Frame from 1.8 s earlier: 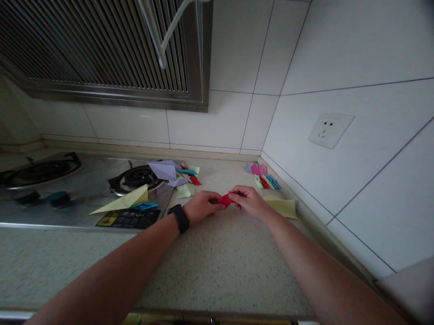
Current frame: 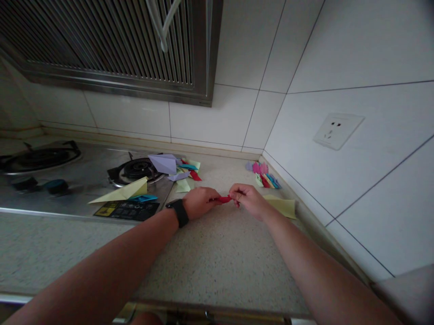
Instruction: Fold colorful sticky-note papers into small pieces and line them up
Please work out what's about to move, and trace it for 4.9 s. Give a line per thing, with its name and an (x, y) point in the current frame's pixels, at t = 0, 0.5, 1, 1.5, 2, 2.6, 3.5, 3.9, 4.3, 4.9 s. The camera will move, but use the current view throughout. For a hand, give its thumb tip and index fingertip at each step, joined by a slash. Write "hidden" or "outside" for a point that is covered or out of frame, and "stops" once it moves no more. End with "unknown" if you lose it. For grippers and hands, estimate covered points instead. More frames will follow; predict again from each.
left hand: (222, 202)/(220, 203) (224, 199)/(223, 195) (220, 205)/(219, 203) (220, 205)/(219, 204) (220, 203)/(217, 204) (220, 202)/(218, 201) (219, 201)/(215, 203) (219, 201)/(215, 201) (223, 199)/(221, 197) (223, 197)/(222, 199)
right hand: (230, 194)/(231, 198) (227, 199)/(228, 199) (229, 208)/(227, 205) (226, 205)/(227, 205) (226, 206)/(227, 204) (226, 202)/(226, 202) (226, 201)/(225, 200) (226, 202)/(226, 200) (230, 198)/(226, 197) (230, 199)/(227, 197)

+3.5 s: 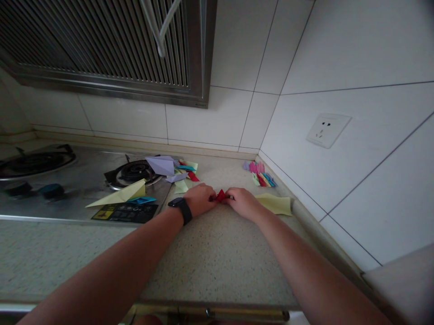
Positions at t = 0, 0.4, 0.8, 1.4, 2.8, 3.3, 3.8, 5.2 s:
left hand: (217, 201)/(213, 203) (217, 201)/(213, 201) (221, 199)/(218, 197) (221, 197)/(219, 199) (220, 195)/(219, 194) (221, 196)/(219, 196) (218, 196)/(218, 197) (216, 190)/(222, 187)

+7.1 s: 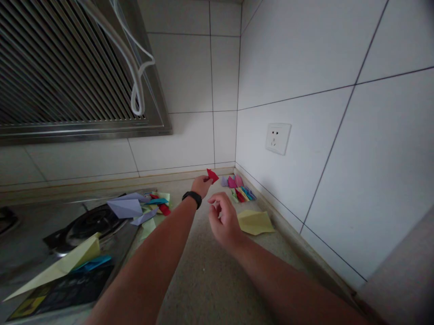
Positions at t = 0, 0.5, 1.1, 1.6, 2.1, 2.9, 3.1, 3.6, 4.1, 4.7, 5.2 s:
small red folded paper: (212, 176) (223, 181) stops
yellow paper airplane: (64, 265) (64, 265) (64, 265) (64, 265) (64, 265) (64, 265) (64, 265) (80, 252) (94, 240) (202, 213) (195, 208)
left hand: (212, 180)/(213, 183) (223, 185)/(223, 188) (222, 186)/(224, 187) (223, 185)/(224, 187) (219, 184)/(223, 183) (167, 217)/(175, 216) (108, 244)/(114, 228) (62, 274)/(69, 252) (73, 243)/(80, 236) (195, 213)/(194, 214) (188, 216)/(185, 214)
right hand: (213, 209)/(209, 203) (212, 206)/(208, 202) (208, 209)/(204, 206) (206, 214)/(202, 210) (205, 216)/(200, 213) (210, 211)/(205, 209) (210, 211)/(205, 211) (206, 219)/(201, 223) (206, 221)/(200, 225) (204, 223)/(194, 216) (196, 225)/(195, 217)

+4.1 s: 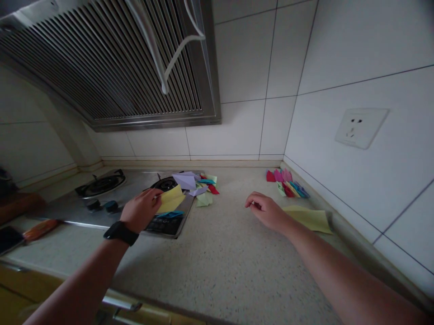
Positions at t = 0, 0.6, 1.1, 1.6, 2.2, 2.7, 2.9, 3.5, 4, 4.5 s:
yellow paper airplane: (170, 200) (249, 198) (242, 192) (241, 190) (243, 192) (242, 191) (243, 190) (233, 187) (232, 189) (233, 191)
left hand: (162, 197)/(164, 194) (244, 197)/(242, 198) (237, 197)/(234, 196) (244, 201)/(243, 194) (245, 204)/(238, 193) (244, 202)/(244, 203) (245, 204)/(245, 204) (241, 200)/(240, 208) stops
right hand: (253, 206)/(248, 208) (251, 207)/(242, 199) (245, 206)/(243, 200) (249, 202)/(254, 196) (245, 210)/(242, 204) (245, 213)/(245, 214) (245, 216)/(245, 220) (249, 212)/(247, 207) (245, 217)/(244, 211) (247, 215)/(248, 216)

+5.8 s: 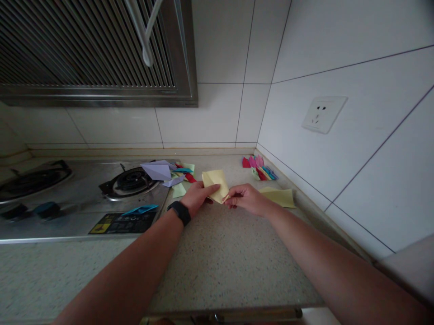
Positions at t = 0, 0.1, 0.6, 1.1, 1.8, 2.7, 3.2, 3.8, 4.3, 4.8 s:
yellow paper airplane: (216, 184) (216, 184) (216, 186) (222, 183) (220, 186) (224, 188) (228, 201) (228, 209) (225, 187) (225, 176)
left hand: (220, 186)/(220, 190) (220, 187)/(220, 189) (210, 179)/(210, 183) (202, 173)/(201, 174) (223, 188)/(225, 184) (220, 186)/(223, 184) (224, 186)/(225, 184) (219, 183)/(219, 187) (205, 174)/(205, 180) (210, 178)/(213, 181)
right hand: (226, 203)/(224, 202) (225, 203)/(224, 203) (226, 204)/(226, 203) (229, 192)/(229, 194) (230, 187)/(227, 186) (232, 185)/(229, 184) (228, 187)/(227, 189) (224, 196)/(224, 198) (234, 181)/(234, 185) (238, 175)/(236, 175)

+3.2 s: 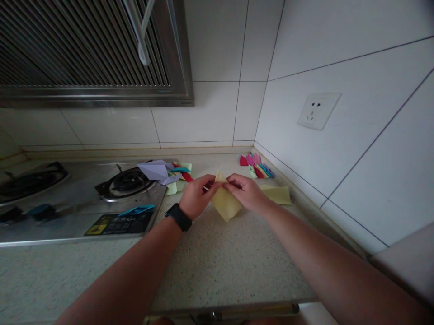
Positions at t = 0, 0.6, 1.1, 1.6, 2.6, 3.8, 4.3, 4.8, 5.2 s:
yellow paper airplane: (224, 200) (225, 208) (222, 186) (222, 174) (215, 182) (219, 181) (216, 170) (217, 171) (212, 169)
left hand: (220, 184)/(222, 182) (216, 182)/(216, 185) (201, 173)/(202, 179) (207, 177)/(210, 179) (212, 180)/(210, 184) (206, 175)/(207, 180) (206, 175)/(207, 173) (205, 175)/(204, 168) (207, 177)/(204, 168)
right hand: (225, 186)/(224, 187) (221, 194)/(222, 196) (230, 179)/(231, 183) (235, 173)/(233, 174) (228, 181)/(223, 183) (234, 175)/(234, 181) (233, 176)/(229, 174) (235, 175)/(230, 170) (235, 176)/(234, 173)

